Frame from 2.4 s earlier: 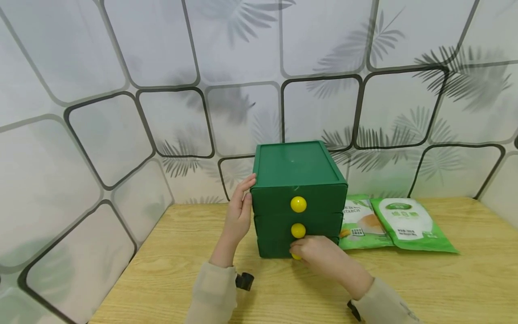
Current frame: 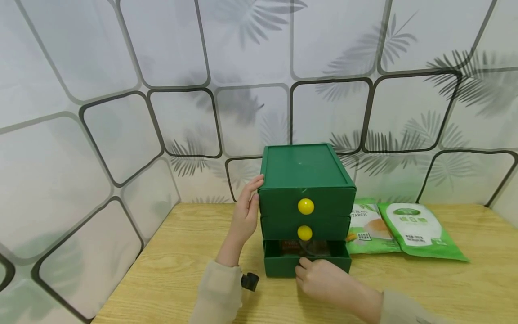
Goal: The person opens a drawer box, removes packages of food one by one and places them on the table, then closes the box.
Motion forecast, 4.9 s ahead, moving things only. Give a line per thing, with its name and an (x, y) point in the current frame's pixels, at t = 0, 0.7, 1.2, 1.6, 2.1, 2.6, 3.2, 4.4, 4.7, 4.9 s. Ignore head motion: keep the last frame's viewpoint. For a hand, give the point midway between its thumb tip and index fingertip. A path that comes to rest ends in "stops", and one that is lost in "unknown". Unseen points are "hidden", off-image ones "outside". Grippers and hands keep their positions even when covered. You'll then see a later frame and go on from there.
green drawer with yellow knob: (307, 260) (309, 269) (311, 275) (313, 280) stops
brown and green soup mix packet: (304, 248) (304, 248) (304, 248) (304, 248) (304, 248) (304, 248) (304, 248) (304, 248) (306, 273) (306, 273)
right hand: (302, 279) (303, 302) outside outside outside outside (304, 304) (319, 282) (323, 283) (325, 288)

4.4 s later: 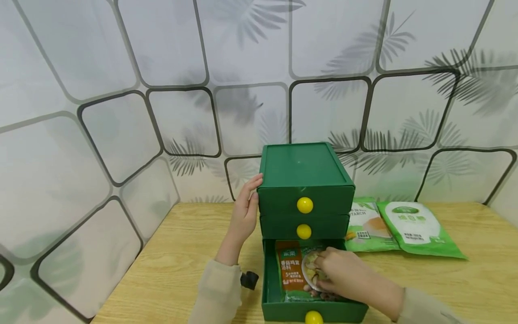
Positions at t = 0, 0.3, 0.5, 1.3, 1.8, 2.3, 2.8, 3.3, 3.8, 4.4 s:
brown and green soup mix packet: (306, 271) (305, 271) (305, 271) (295, 272) (292, 271) (293, 269) (292, 269) (292, 270) (298, 271) (314, 273)
right hand: (319, 280) (322, 281) (324, 286) (315, 285) (310, 272) (317, 250) (311, 257) (311, 258) (315, 259) (332, 264)

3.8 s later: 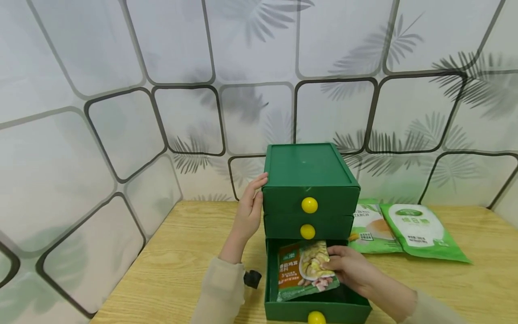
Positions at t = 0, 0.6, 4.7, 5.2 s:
brown and green soup mix packet: (307, 271) (322, 272) hidden (394, 295)
right hand: (319, 259) (336, 265) unknown

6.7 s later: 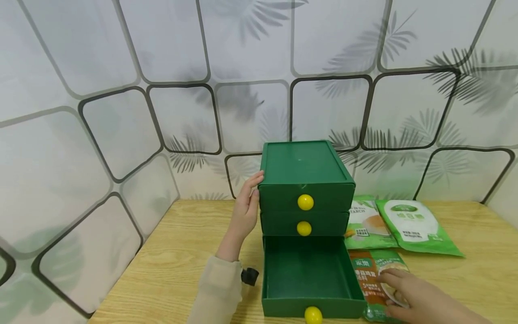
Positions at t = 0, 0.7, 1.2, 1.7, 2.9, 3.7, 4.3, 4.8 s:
green drawer with yellow knob: (312, 279) (312, 279) (312, 279) (312, 279) (312, 279) (311, 279) (309, 272) (308, 266)
right hand: (375, 295) (357, 252) (356, 229) (347, 241) outside outside (301, 311) (299, 293)

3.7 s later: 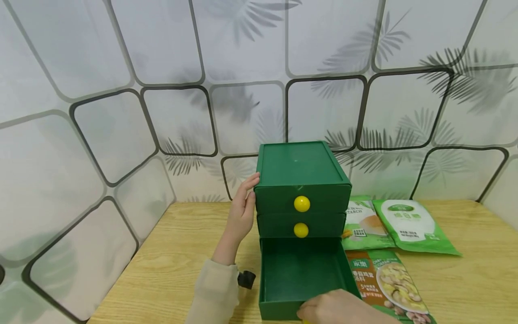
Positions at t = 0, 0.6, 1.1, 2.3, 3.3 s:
green drawer with yellow knob: (308, 281) (307, 274) (305, 268) (302, 255) (301, 248)
right hand: outside (299, 314) (296, 295) (296, 270) (296, 264)

